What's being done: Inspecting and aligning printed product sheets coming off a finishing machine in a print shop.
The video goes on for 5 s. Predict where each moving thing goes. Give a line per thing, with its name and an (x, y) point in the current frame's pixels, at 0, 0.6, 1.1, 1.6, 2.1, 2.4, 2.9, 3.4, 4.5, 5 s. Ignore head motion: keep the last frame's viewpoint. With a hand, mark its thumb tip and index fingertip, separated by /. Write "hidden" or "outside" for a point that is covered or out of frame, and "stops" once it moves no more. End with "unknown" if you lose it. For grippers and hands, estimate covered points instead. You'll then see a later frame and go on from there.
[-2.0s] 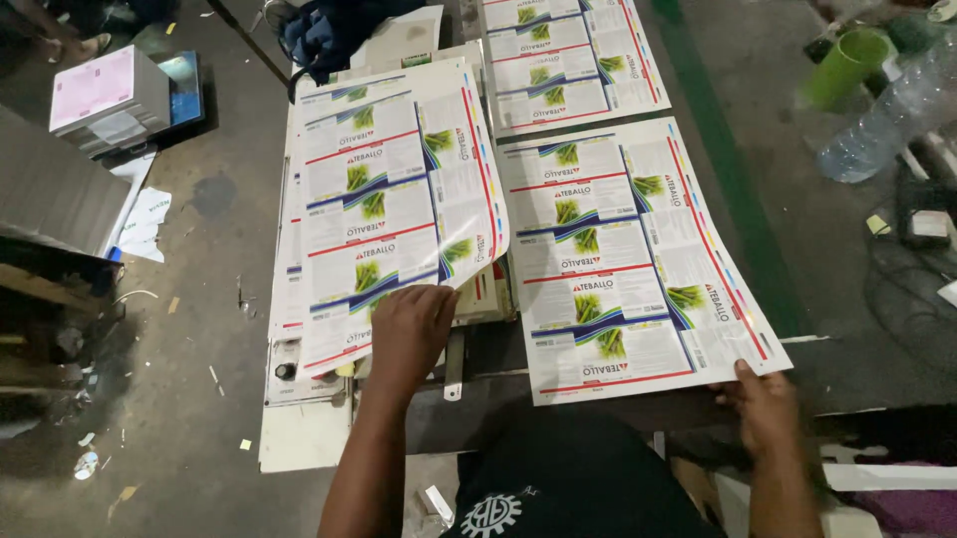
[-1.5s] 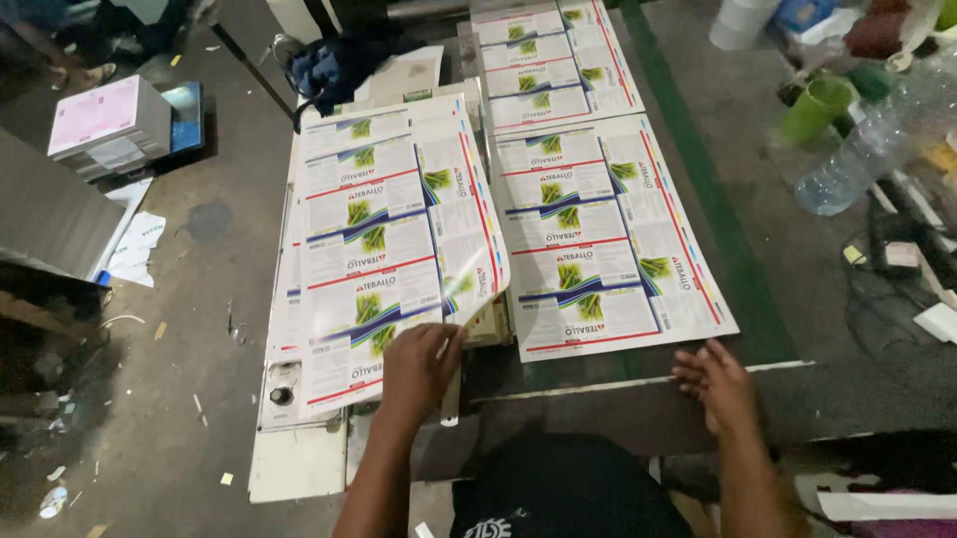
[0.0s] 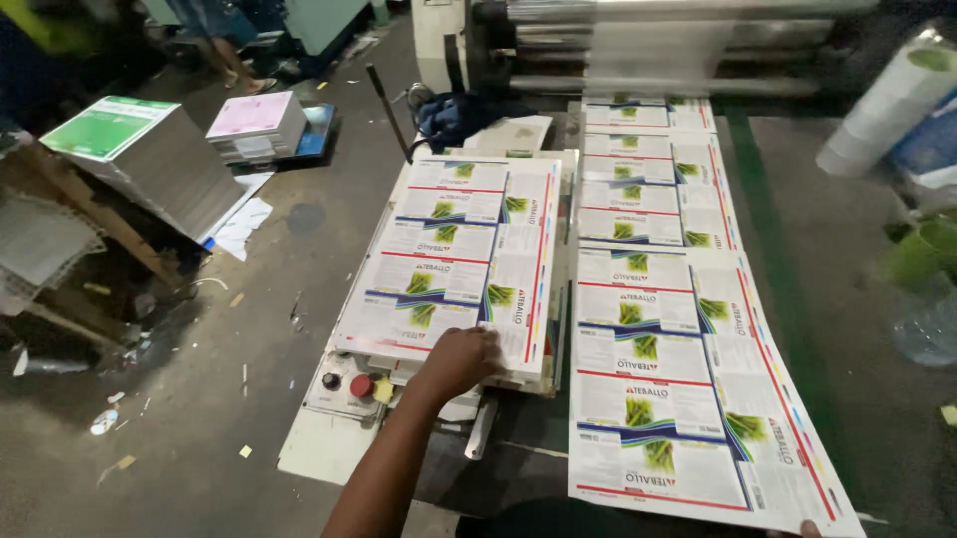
printed label sheet: (680, 381) (674, 344) (667, 294) (662, 163) (662, 163) (662, 163) (662, 163) (662, 163) hidden hidden
printed label sheet: (456, 254) (460, 246) (462, 251) (454, 238) (540, 297) (626, 315) (690, 362) (674, 328) (618, 240) (618, 240)
printed label sheet: hidden hidden hidden hidden (456, 255) (456, 255) (472, 237) (467, 246) (660, 399) (740, 418)
left hand: (498, 368)/(490, 357) (502, 338)/(489, 339) (502, 336)/(496, 337) (485, 290)/(484, 283) (612, 437)/(612, 414) (542, 370)/(540, 348) (473, 335)/(476, 326) (472, 337)/(471, 331) unknown
right hand: (784, 487)/(787, 465) (794, 503)/(793, 490) (755, 425)/(750, 419) (692, 416)/(688, 401) (628, 404)/(618, 397) (715, 438)/(716, 424) (790, 498)/(795, 478) (760, 454)/(762, 441) (648, 463)/(642, 466) outside

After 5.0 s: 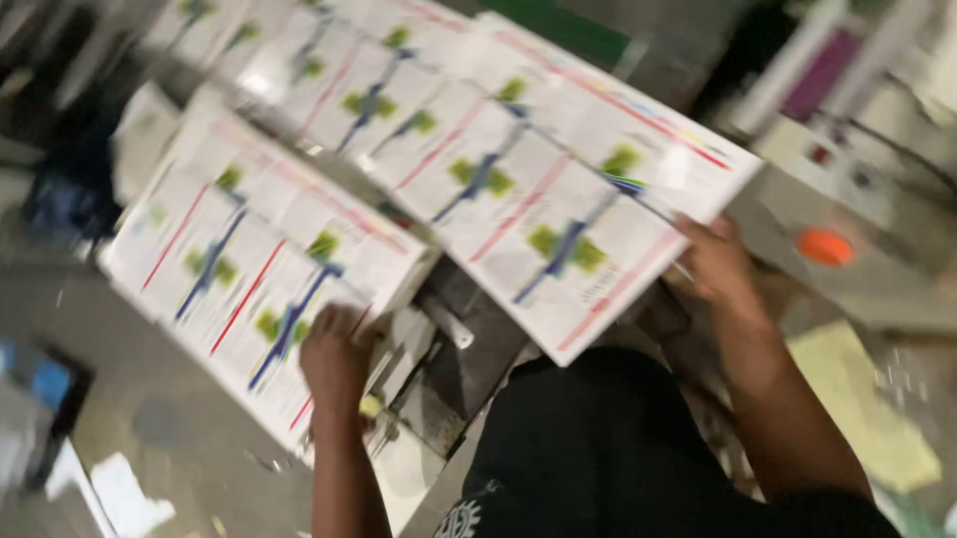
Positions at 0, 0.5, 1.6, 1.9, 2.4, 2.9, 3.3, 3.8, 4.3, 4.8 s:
printed label sheet: (561, 187) (563, 204) (418, 132) stops
printed label sheet: (254, 276) (235, 304) (219, 323) (194, 303) (191, 298) (122, 375) (117, 408) (311, 320) (454, 110) (399, 82)
printed label sheet: hidden hidden hidden hidden hidden hidden hidden (164, 395) (164, 395) (212, 311)
stool with green patterned seat: outside outside outside outside (750, 483) (735, 364) hidden hidden hidden hidden
left hand: (374, 326)/(354, 320) (343, 343)/(342, 348) (365, 375)/(371, 361) (351, 357)/(357, 340) (354, 352)/(360, 342) (364, 371)/(366, 363) (358, 371)/(360, 363) (500, 359)/(486, 328) (392, 357)/(340, 341) (371, 350)/(352, 339)
right hand: (678, 220)/(677, 211) (728, 208)/(726, 175) (749, 342)/(732, 348) (790, 496)/(779, 492) (718, 510)/(717, 501) (736, 417)/(735, 404) (755, 289)/(753, 269) (524, 267)/(514, 254) (618, 137)/(613, 128) (535, 90)/(529, 80)

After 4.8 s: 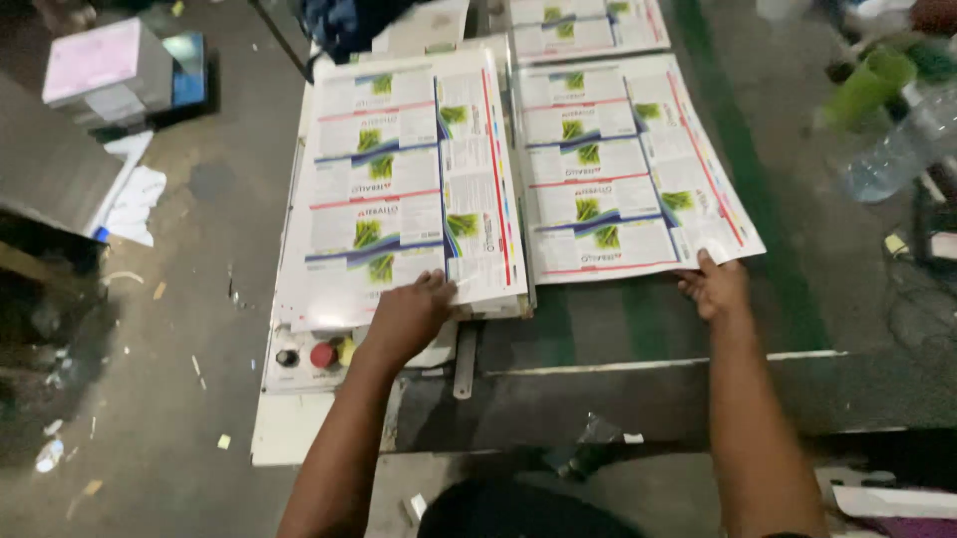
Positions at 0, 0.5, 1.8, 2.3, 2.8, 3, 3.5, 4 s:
printed label sheet: (628, 164) (629, 127) (565, 64) stops
printed label sheet: (411, 187) (440, 198) (664, 260) (610, 253) (608, 147) (622, 118) (672, 63) (672, 63)
printed label sheet: hidden hidden (410, 215) (410, 215) (410, 215) (410, 215) (453, 212) (468, 203)
left hand: (450, 308)/(444, 289) (450, 293)/(443, 295) (576, 492)/(580, 489) unknown
right hand: (698, 248)/(698, 238) (682, 207)/(676, 211) (752, 345)/(759, 324) (718, 355)/(725, 340) (685, 237)/(686, 228) (674, 203)/(673, 198) (643, 233)/(650, 221) (579, 330)/(565, 314)

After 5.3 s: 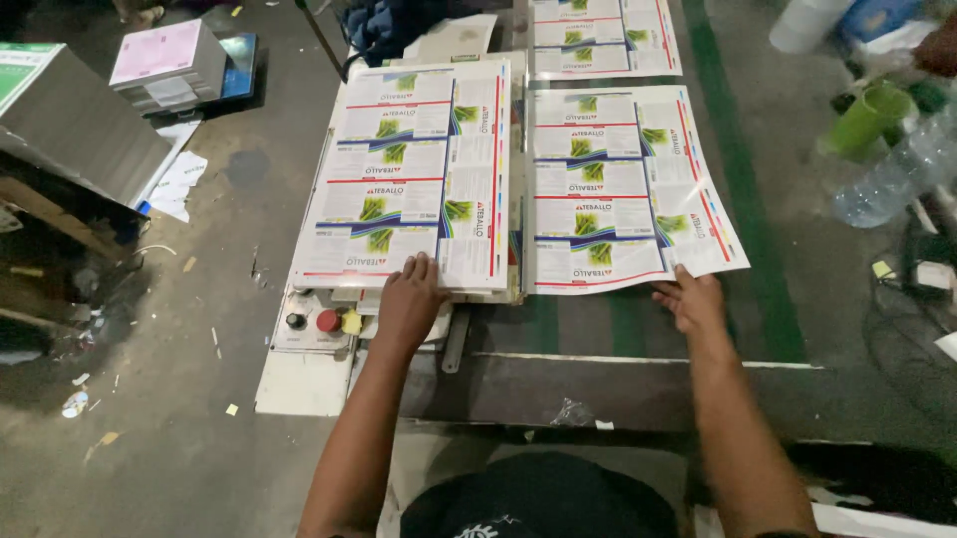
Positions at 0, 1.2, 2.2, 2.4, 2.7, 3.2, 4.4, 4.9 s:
printed label sheet: (628, 187) (637, 5) (637, 5) (637, 5) (637, 5) (637, 5) hidden hidden
printed label sheet: (407, 176) (433, 182) (650, 216) (638, 194) (631, 162) outside stops
printed label sheet: hidden hidden (416, 190) (414, 190) (407, 195) (515, 234) (653, 257) (637, 212)
printed label sheet: hidden hidden hidden hidden hidden (374, 171) (428, 212) (435, 214)
left hand: (444, 296)/(430, 259) (465, 298)/(467, 285) (453, 308)/(454, 290) (448, 306)/(450, 297) (443, 287)/(440, 284) (588, 355)/(583, 333) (469, 298)/(467, 293) (485, 316)/(478, 316)
right hand: (677, 266)/(676, 257) (571, 349)/(563, 332) (717, 333)/(715, 326) (700, 301)/(699, 297) (688, 272)/(682, 268) (616, 340)/(602, 334) (740, 387)/(738, 380) (714, 321)/(710, 316)

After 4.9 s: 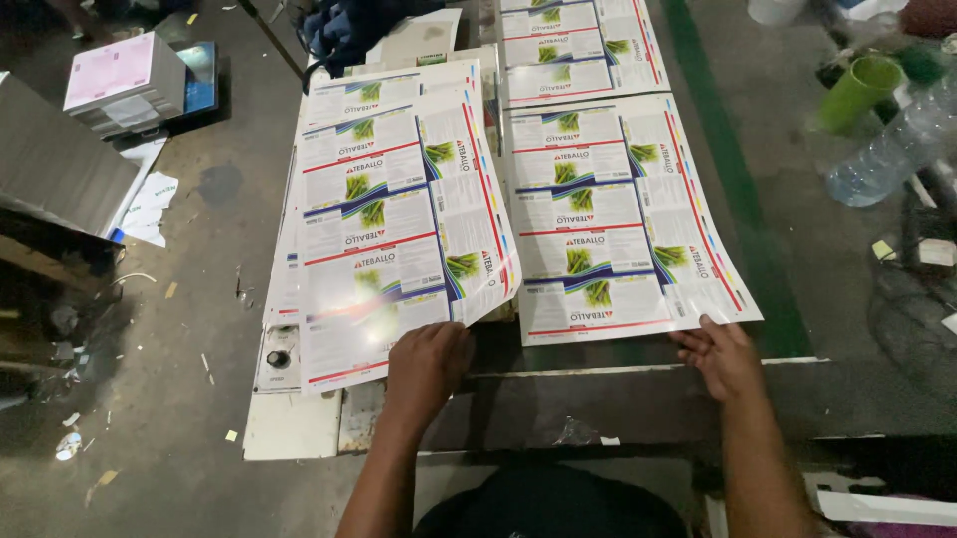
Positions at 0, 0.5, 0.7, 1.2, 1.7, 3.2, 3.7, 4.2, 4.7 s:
printed label sheet: (621, 217) (618, 152) (618, 152) (618, 152) (618, 152) (618, 152) (618, 152) hidden hidden
printed label sheet: (404, 239) (456, 269) (487, 274) (590, 286) (651, 296) (579, 83) stops
printed label sheet: hidden (356, 194) (356, 194) (356, 194) (356, 194) (488, 278) (564, 283) (652, 296) (644, 259)
printed label sheet: hidden hidden hidden hidden hidden (352, 192) (352, 192) (352, 192) (390, 187)
left hand: (465, 339)/(459, 339) (555, 382)/(553, 370) (572, 391)/(569, 369) (451, 315)/(430, 279) (432, 302)/(421, 285) (584, 400)/(578, 380) (458, 308)/(450, 288) (438, 299)/(431, 288) (439, 299)/(436, 295)
right hand: (705, 319)/(701, 313) (609, 373)/(598, 354) (605, 359)/(597, 340) (719, 365)/(718, 349) (769, 391)/(769, 379) (609, 374)/(605, 354) (703, 358)/(707, 342) (776, 386)/(783, 368) (747, 376)/(753, 356)

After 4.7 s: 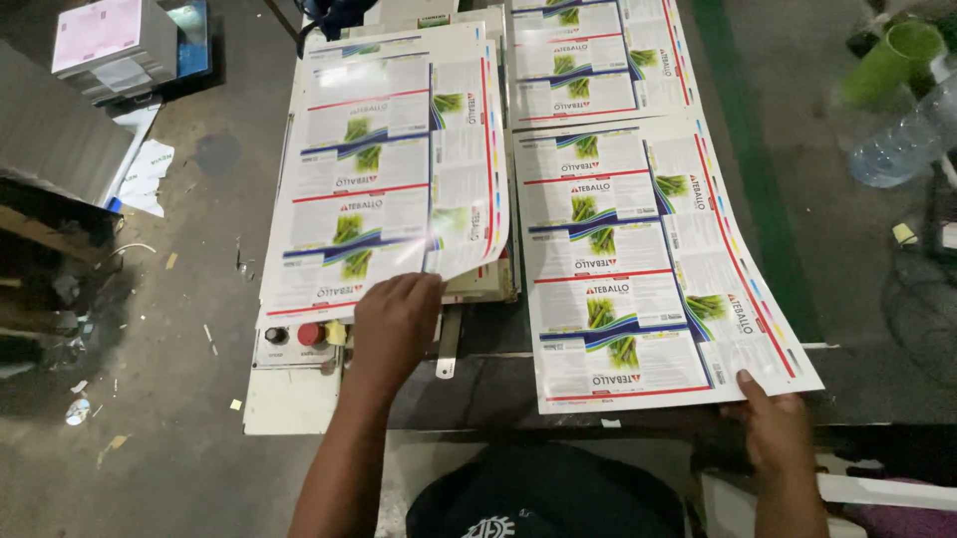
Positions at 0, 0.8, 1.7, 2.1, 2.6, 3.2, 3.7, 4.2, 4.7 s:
printed label sheet: (650, 262) (608, 80) (608, 80) (608, 80) (608, 80) (608, 80) (608, 80) hidden hidden
printed label sheet: (392, 179) (433, 240) (560, 278) (648, 275) (648, 273) (648, 226) (627, 143) stops
printed label sheet: hidden (377, 170) (377, 170) (377, 170) (377, 170) (393, 173) (388, 168) (486, 226) (618, 236)
left hand: (437, 290)/(434, 287) (515, 345)/(513, 333) (447, 297)/(436, 267) (437, 295)/(430, 279) (431, 294)/(424, 283) (408, 254)/(401, 259) (414, 242)/(410, 241) (564, 372)/(560, 346) (472, 294)/(464, 269)
right hand: (741, 375)/(747, 356) (660, 354)/(655, 337) (716, 365)/(710, 356) (781, 389)/(776, 379) (768, 397)/(764, 387) (746, 346)/(741, 332) (688, 344)/(682, 328) (585, 340)/(580, 329) (720, 353)/(722, 341)

